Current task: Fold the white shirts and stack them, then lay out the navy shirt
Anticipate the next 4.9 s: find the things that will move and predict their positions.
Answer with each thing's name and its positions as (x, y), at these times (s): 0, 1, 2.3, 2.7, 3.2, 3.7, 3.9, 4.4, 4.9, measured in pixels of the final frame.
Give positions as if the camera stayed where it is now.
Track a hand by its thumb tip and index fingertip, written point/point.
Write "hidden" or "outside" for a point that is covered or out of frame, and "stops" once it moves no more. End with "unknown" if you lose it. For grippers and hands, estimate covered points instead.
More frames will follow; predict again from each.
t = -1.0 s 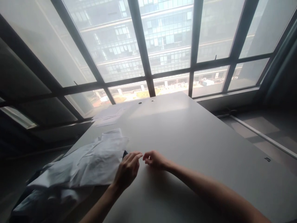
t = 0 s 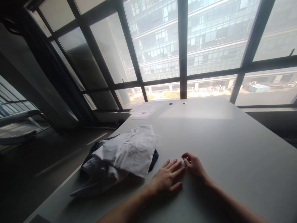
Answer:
white shirt with gathered waist: (137, 152) (137, 152) (129, 139) (139, 147) (145, 145) (150, 150) (153, 153) (172, 153) (186, 156)
left hand: (183, 186)/(187, 167) (178, 182)/(185, 167) (147, 136)/(145, 128) (172, 150)/(177, 141) (163, 151)/(165, 150) unknown
right hand: (185, 159)/(182, 159) (186, 160)/(182, 159) (182, 160)/(179, 159) (182, 154)/(182, 146) (182, 159)/(179, 156) (177, 164)/(174, 150) (175, 165)/(174, 151) (191, 154)/(193, 160) (202, 151)/(203, 147)

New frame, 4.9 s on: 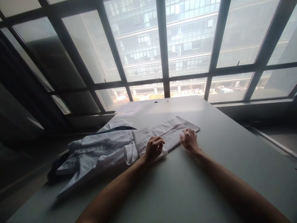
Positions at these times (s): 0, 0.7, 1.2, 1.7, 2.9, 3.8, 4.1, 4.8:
white shirt with gathered waist: (168, 135) (177, 134) (175, 134) (174, 134) (172, 127) (172, 126) (171, 127) (173, 141)
crumpled white shirt: (95, 156) (99, 153) hidden hidden (98, 150) (95, 146) stops
left hand: (161, 143)/(164, 146) (152, 137)/(156, 135) unknown
right hand: (181, 134)/(182, 132) (189, 128)/(190, 125) (189, 128)/(190, 126) (182, 127)/(182, 130) (181, 128)/(180, 131) (178, 130)/(180, 130) (178, 130)/(180, 130) (178, 133)/(178, 132)

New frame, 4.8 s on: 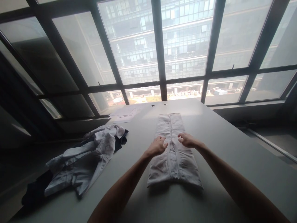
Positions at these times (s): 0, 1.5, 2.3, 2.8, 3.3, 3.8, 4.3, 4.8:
white shirt with gathered waist: (173, 151) (180, 141) (178, 141) (177, 141) (172, 142) (172, 141) (175, 150) (174, 150)
left hand: (169, 144)/(167, 140) (171, 142)/(167, 136) (170, 142)/(168, 138) (156, 135)/(161, 131) (144, 136)/(144, 136) (157, 137)/(156, 133) (160, 140)/(157, 138) (158, 122)/(157, 119)

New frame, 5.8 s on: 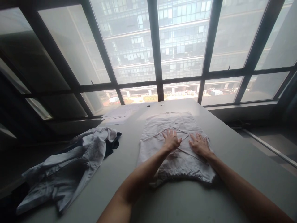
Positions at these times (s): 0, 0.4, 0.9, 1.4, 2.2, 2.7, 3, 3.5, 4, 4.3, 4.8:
left hand: (182, 138)/(176, 130) (187, 137)/(180, 131) (159, 122)/(161, 121) (101, 125)/(97, 122) (166, 150)/(165, 142) (167, 151)/(165, 142) (167, 151)/(165, 142) (167, 151)/(166, 143) (171, 154)/(171, 144) (171, 154)/(171, 150) (175, 176)/(174, 171)
right hand: (191, 141)/(192, 134) (189, 142)/(189, 135) (192, 141)/(193, 135) (173, 140)/(172, 135) (220, 117)/(216, 119) (241, 120)/(255, 117) (219, 123)/(235, 114) (213, 135)/(217, 133) (182, 145)/(182, 138) (184, 145)/(183, 146) (194, 175)/(194, 171)

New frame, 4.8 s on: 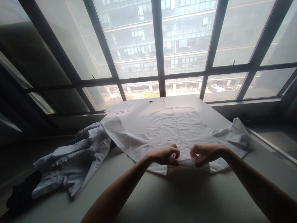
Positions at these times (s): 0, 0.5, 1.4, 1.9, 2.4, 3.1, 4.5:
left hand: (179, 167)/(178, 162) (185, 158)/(186, 158) (185, 167)/(189, 156) (185, 166)/(189, 157) (177, 152)/(179, 143) unknown
right hand: (197, 166)/(197, 163) (183, 147)/(179, 146) (200, 137)/(196, 135) (228, 130)/(225, 127) (208, 130)/(194, 130) (207, 132)/(205, 129) (186, 151)/(183, 141)

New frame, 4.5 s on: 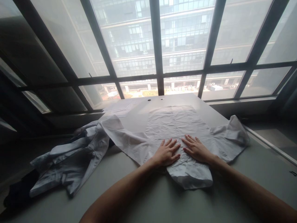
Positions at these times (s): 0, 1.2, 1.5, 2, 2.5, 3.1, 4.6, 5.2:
right hand: (184, 149)/(182, 139) (197, 142)/(194, 135) (196, 140)/(192, 134) (193, 141)/(190, 136) (186, 146)/(183, 138) (194, 137)/(193, 131) (192, 138)/(186, 136) (191, 137)/(185, 136)

